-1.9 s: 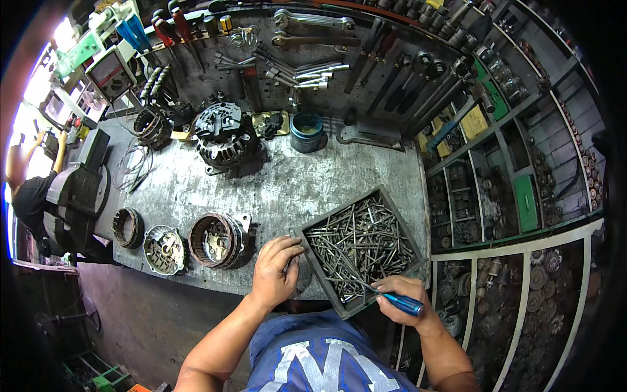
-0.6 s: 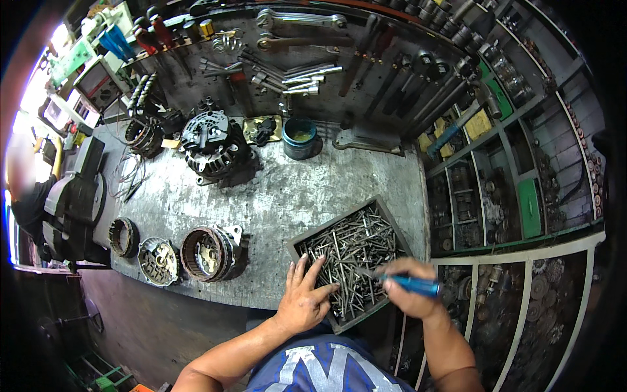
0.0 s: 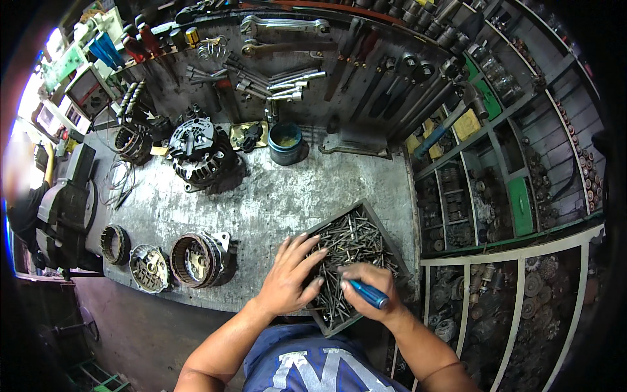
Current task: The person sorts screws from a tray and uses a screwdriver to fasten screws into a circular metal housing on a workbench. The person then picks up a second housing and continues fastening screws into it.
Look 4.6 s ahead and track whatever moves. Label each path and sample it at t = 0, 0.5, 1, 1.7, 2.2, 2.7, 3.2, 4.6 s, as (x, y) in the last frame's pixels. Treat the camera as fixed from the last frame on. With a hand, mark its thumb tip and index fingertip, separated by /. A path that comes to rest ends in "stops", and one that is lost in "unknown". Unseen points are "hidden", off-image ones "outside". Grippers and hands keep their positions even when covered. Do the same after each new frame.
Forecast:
blue-handled screwdriver: (362, 289) (393, 265) (384, 257) (405, 279) (383, 283) (406, 296) (379, 278) (383, 281)
left hand: (319, 282)/(324, 253) (344, 278)/(332, 248) (334, 287)/(322, 260) (314, 286)/(307, 275) (321, 286)/(329, 256) (329, 283)/(324, 259) (312, 286)/(309, 269) (313, 276)/(308, 263)
right hand: (344, 285)/(347, 276) (376, 258)/(377, 250) (368, 252)/(370, 246) (388, 271)/(390, 265) (363, 276)/(366, 270) (387, 289)/(392, 282) (362, 273)/(363, 267) (367, 273)/(366, 270)

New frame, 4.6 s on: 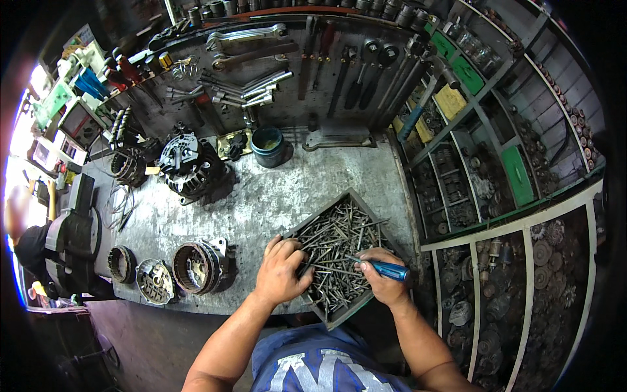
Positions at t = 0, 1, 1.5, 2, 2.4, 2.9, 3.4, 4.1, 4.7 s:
blue-handled screwdriver: (380, 268) (380, 282) (382, 282) (366, 291) (377, 301) (375, 289) (382, 249) (380, 301) hidden
left hand: (310, 270)/(303, 259) (330, 245)/(332, 237) (318, 238)/(318, 230) (303, 253)/(302, 232) (339, 297)/(335, 269) (329, 289)/(320, 275) (327, 285)/(319, 273) (320, 282)/(316, 273) (335, 273)/(328, 262)
right hand: (363, 262)/(362, 259) (366, 275)/(365, 269) (365, 274)/(366, 268) (351, 289)/(349, 280) (361, 299)/(358, 291) (360, 286)/(357, 279) (363, 249)/(360, 243) (371, 304)/(370, 288) (384, 278)/(378, 272)

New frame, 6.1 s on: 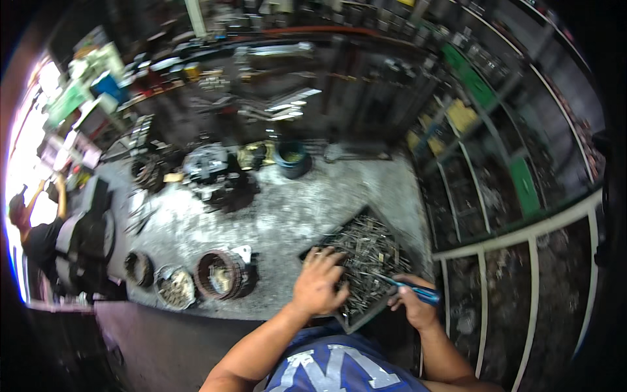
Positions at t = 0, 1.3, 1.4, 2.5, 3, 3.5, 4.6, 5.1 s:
blue-handled screwdriver: (411, 288) (395, 284) (398, 278) (421, 283) (409, 311) (403, 289) (425, 313) (403, 240)
left hand: (346, 284)/(342, 270) (335, 282)/(335, 273) (334, 282)/(335, 272) (335, 280)/(337, 269) (335, 280)/(337, 269) (335, 281)/(337, 270) (361, 301)/(354, 277) (360, 303)/(353, 281)
right hand: (401, 289)/(394, 281) (380, 285)/(374, 277) (384, 277)/(377, 271) (408, 276)/(403, 273) (401, 308)/(398, 299) (392, 288)/(390, 277) (416, 312)/(413, 300) (389, 237)/(387, 236)

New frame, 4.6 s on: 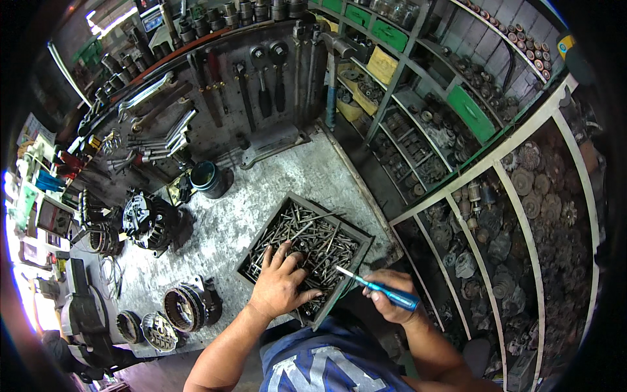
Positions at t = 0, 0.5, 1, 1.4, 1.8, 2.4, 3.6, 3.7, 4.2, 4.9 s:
blue-handled screwdriver: (384, 291) (343, 218) (358, 274) (338, 195) (349, 209) (370, 245) (338, 213) (333, 216) (341, 267) (349, 280)
right hand: (370, 293)/(366, 280) (326, 220)/(326, 219) (341, 272)/(337, 269) (320, 195)/(321, 200) (331, 210)/(332, 212) (349, 244)/(343, 247) (323, 214)/(322, 220) (316, 218)/(316, 222) (322, 266)/(316, 261) (337, 281)/(326, 277)

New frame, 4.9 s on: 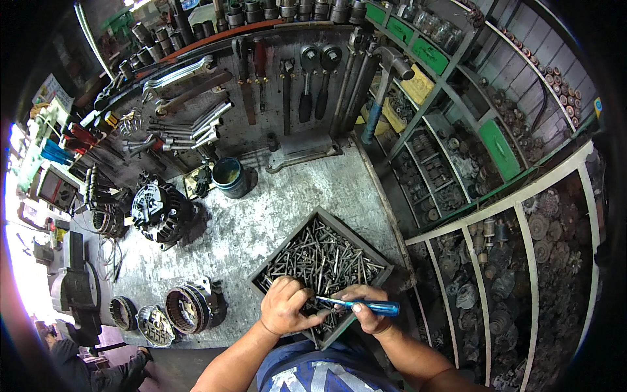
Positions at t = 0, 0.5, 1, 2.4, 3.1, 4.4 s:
left hand: (323, 310)/(310, 296) (323, 313)/(311, 296) (328, 250)/(322, 224) (317, 281)/(319, 273) (315, 250)/(315, 240) (284, 238)/(286, 233)

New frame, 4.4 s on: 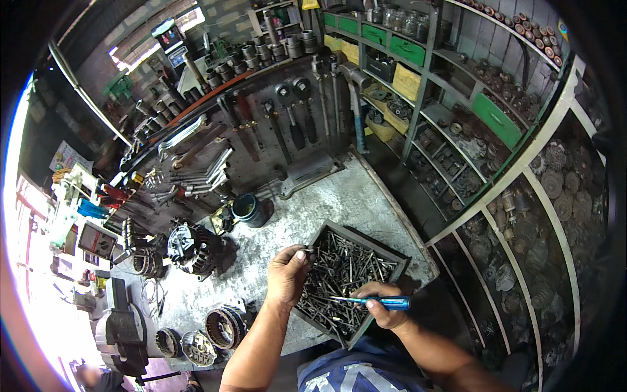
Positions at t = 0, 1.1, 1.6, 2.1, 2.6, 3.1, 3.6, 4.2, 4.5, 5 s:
blue-handled screwdriver: (377, 302) (375, 305) (376, 305) (375, 304) (375, 304) (375, 305) (386, 271) (269, 343) (225, 381) (214, 361)
small dark screw: (307, 251) hidden hidden hidden hidden (342, 254) (271, 302) (217, 372) (203, 390) (193, 356)
left hand: (299, 252)/(302, 248) (356, 268)/(347, 266) (354, 263)/(352, 255) (351, 260)/(351, 258) (350, 261)/(341, 260) (345, 256)/(344, 250) (275, 305)/(271, 299) (216, 376)/(213, 370) (208, 390)/(204, 387) (196, 358)/(191, 354)
right hand: (367, 303)/(359, 297) (363, 307)/(358, 300) (365, 306)/(359, 300) (364, 305)/(357, 300) (364, 305)/(358, 299) (362, 307)/(358, 300) (386, 269)/(382, 262) (256, 350)/(252, 336) (220, 387)/(214, 373) (214, 368)/(211, 357)

